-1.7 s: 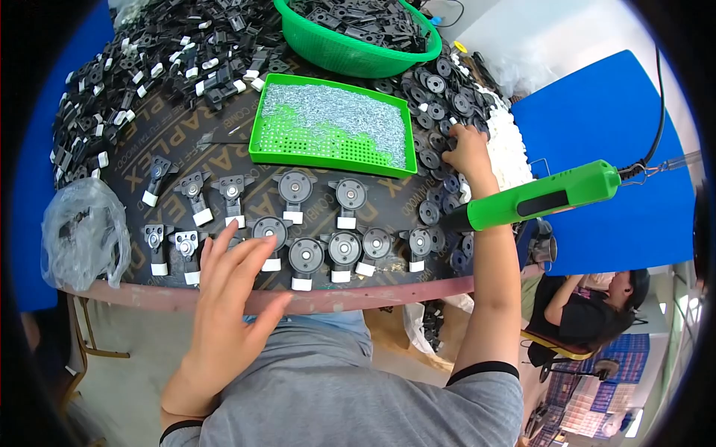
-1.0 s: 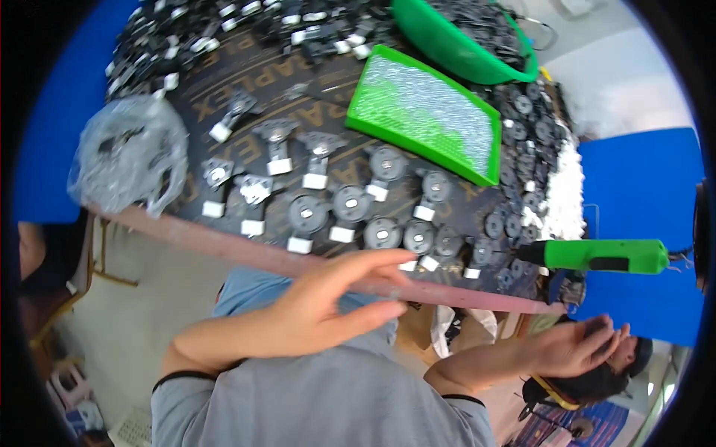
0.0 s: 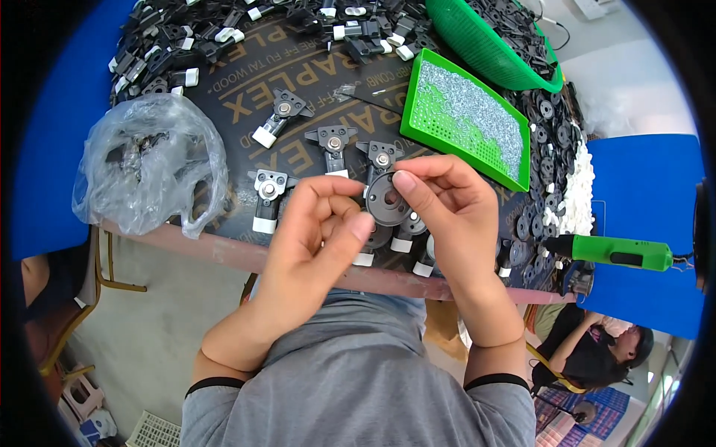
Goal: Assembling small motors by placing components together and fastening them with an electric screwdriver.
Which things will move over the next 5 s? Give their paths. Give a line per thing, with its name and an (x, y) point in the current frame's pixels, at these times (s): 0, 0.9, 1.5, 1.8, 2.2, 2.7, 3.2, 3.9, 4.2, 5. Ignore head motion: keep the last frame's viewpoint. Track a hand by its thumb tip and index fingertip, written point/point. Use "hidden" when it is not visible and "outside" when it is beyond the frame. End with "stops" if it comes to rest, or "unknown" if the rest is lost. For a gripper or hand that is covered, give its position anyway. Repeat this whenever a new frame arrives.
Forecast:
black round plastic disc: (387, 199) (403, 163) (382, 157) stops
black round plastic disc: hidden hidden (295, 208) (319, 205) (339, 238) (345, 141) (338, 139) (333, 139) (339, 142) (332, 140)
left hand: (356, 215)/(361, 200) (330, 240)/(336, 214) (297, 221)/(273, 158) (316, 223)/(280, 159) (315, 247)/(299, 182) (223, 174)/(206, 162) (229, 177)/(209, 165) (228, 174)/(210, 162) (235, 172)/(217, 158) (205, 168)/(193, 154)
right hand: (399, 180)/(399, 164) (404, 184)/(414, 141) (382, 172)/(398, 133) (352, 209)/(349, 191) (325, 290)/(331, 219) (355, 166)/(334, 118) (352, 156)/(324, 116) (349, 155)/(313, 112) (356, 158)/(328, 115) (520, 256)/(534, 214)

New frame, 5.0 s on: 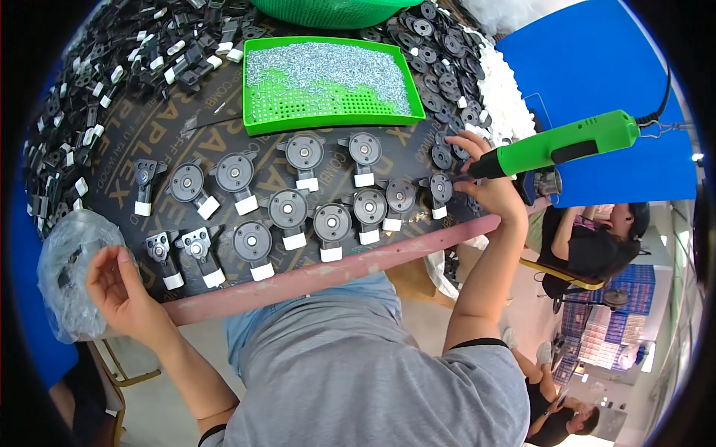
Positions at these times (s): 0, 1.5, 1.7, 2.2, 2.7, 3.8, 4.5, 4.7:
black round plastic disc: hidden hidden hidden hidden (261, 260) (210, 269) (219, 217) (204, 251)
left hand: (119, 255)/(106, 249) (115, 245)/(102, 236) (116, 245)/(104, 235) (128, 262)/(110, 261) (225, 231)/(283, 207) (202, 303)/(193, 295) (233, 291)/(209, 247) (206, 299)/(179, 261)
right hand: (461, 188)/(453, 139) (458, 130)/(455, 103) (441, 117)/(434, 87) (540, 129)/(543, 123) (291, 261)/(268, 248) (235, 289)/(194, 245) (242, 240)/(211, 185) (230, 267)/(191, 224)

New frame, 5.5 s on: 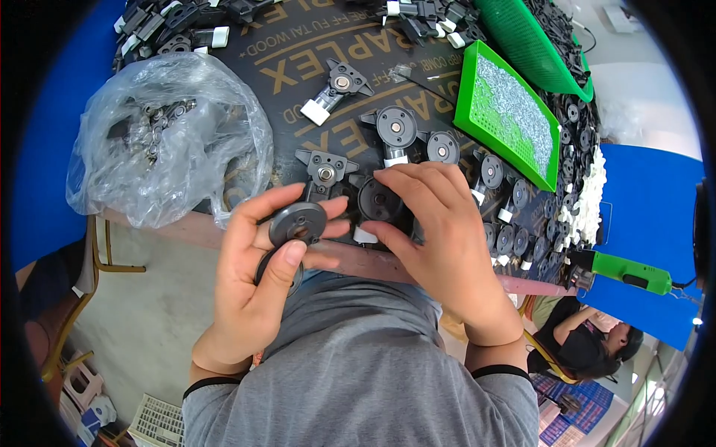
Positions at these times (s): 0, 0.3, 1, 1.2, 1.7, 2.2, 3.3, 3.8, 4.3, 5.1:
black round plastic disc: (298, 225) (311, 209) (331, 225) (319, 239) (329, 175) (323, 177) hidden hidden hidden (319, 178)
black round plastic disc: (272, 268) (289, 268) (280, 260) (280, 263) (259, 218) (253, 207) (319, 170) (357, 153) (350, 104) (341, 92)
left hand: (294, 240)/(294, 187) (300, 229)/(294, 220) (293, 232)/(296, 191) (315, 247)/(306, 243) (269, 219)/(267, 184) (257, 205)/(240, 166) (280, 166)/(287, 126) (351, 168)/(348, 130) (347, 103)/(346, 105) (313, 123)/(302, 75)
right hand: (378, 226)/(386, 175) (381, 219)/(393, 168) (357, 248)/(356, 233) (349, 263)/(343, 226) (357, 203)/(334, 148) (344, 204)/(330, 150) (343, 172)/(348, 167) (388, 168)/(384, 126) (363, 145)/(380, 57) (349, 115)/(346, 66)

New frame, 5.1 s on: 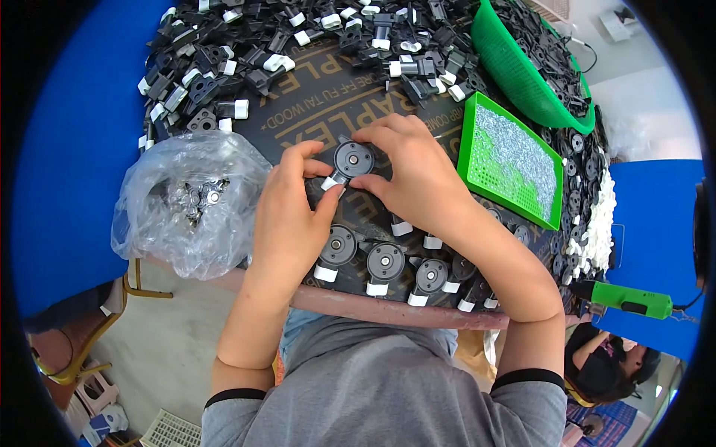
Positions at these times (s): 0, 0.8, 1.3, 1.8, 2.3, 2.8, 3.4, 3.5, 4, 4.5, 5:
green electric screwdriver: (622, 298) (629, 297) (656, 251) (648, 245) (651, 246) (649, 245) (648, 226) (647, 226) (646, 219) (638, 222) (628, 224)
left hand: (331, 188)/(319, 147) (321, 238)/(317, 215) (483, 171)/(496, 157) (532, 185)/(539, 188) (526, 187)/(537, 188) (522, 225)/(521, 206) (517, 230)/(523, 212) (524, 224)/(530, 206) (521, 215)/(523, 190) (524, 221)/(507, 204) (518, 205)/(508, 184)
right hand: (362, 181)/(357, 136) (618, 311)/(632, 286) (634, 245)/(642, 222) (631, 253)/(631, 232) (639, 269)/(640, 244) (623, 252)/(638, 238) (636, 236)/(641, 221) (635, 236)/(642, 221) (631, 229)/(640, 214) (618, 219)/(628, 208) (600, 209)/(615, 199)

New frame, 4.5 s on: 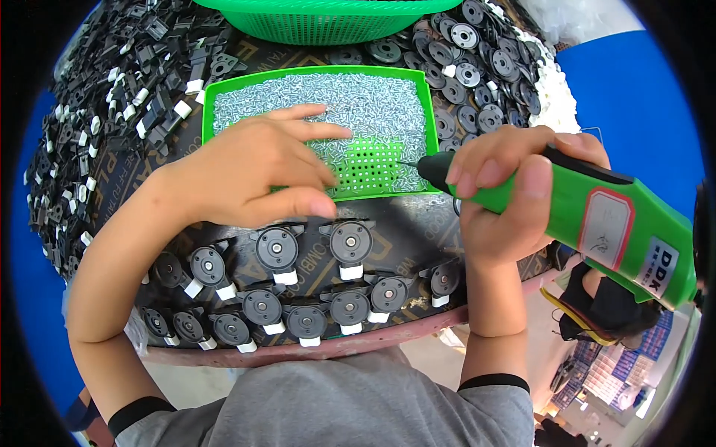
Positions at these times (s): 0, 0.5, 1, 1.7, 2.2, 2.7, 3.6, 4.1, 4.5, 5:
green electric screwdriver: (565, 212) (545, 196) (562, 232) (482, 345) (487, 324) (530, 187) (458, 343) (538, 229) (535, 195) (549, 297)
left hand: (328, 225)/(324, 195) (300, 208)/(293, 176) (293, 326)/(291, 285) (354, 263)/(343, 230) (355, 262)/(345, 222) (359, 264)/(339, 223) (355, 259)/(340, 226) (359, 262)/(338, 228) (361, 262)/(343, 217) (359, 261)/(345, 217)
right hand: (530, 163)/(563, 120) (471, 150)/(516, 109) (577, 203)/(596, 150) (441, 327)/(491, 250) (435, 287)/(463, 227) (477, 129)/(510, 95) (423, 349)/(452, 273) (521, 190)/(545, 137) (481, 137)/(516, 109) (595, 292)/(609, 234)

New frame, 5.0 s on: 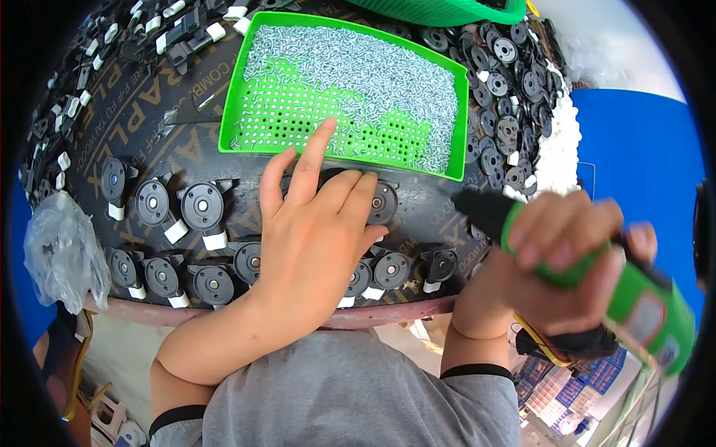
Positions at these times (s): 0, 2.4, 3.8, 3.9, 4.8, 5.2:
green electric screwdriver: (582, 268) (503, 329) (508, 334) (508, 333) (494, 337) (484, 298)
left hand: (367, 230)/(366, 181) (324, 232)/(321, 182) (340, 235)/(343, 219) (340, 235)/(342, 219) (339, 233)/(341, 214) (332, 230)/(326, 179)
right hand: (614, 268)/(631, 223) (456, 335)/(528, 259) (523, 436)/(594, 386) (532, 437)/(604, 381) (525, 423)/(590, 378) (479, 324)/(529, 236)

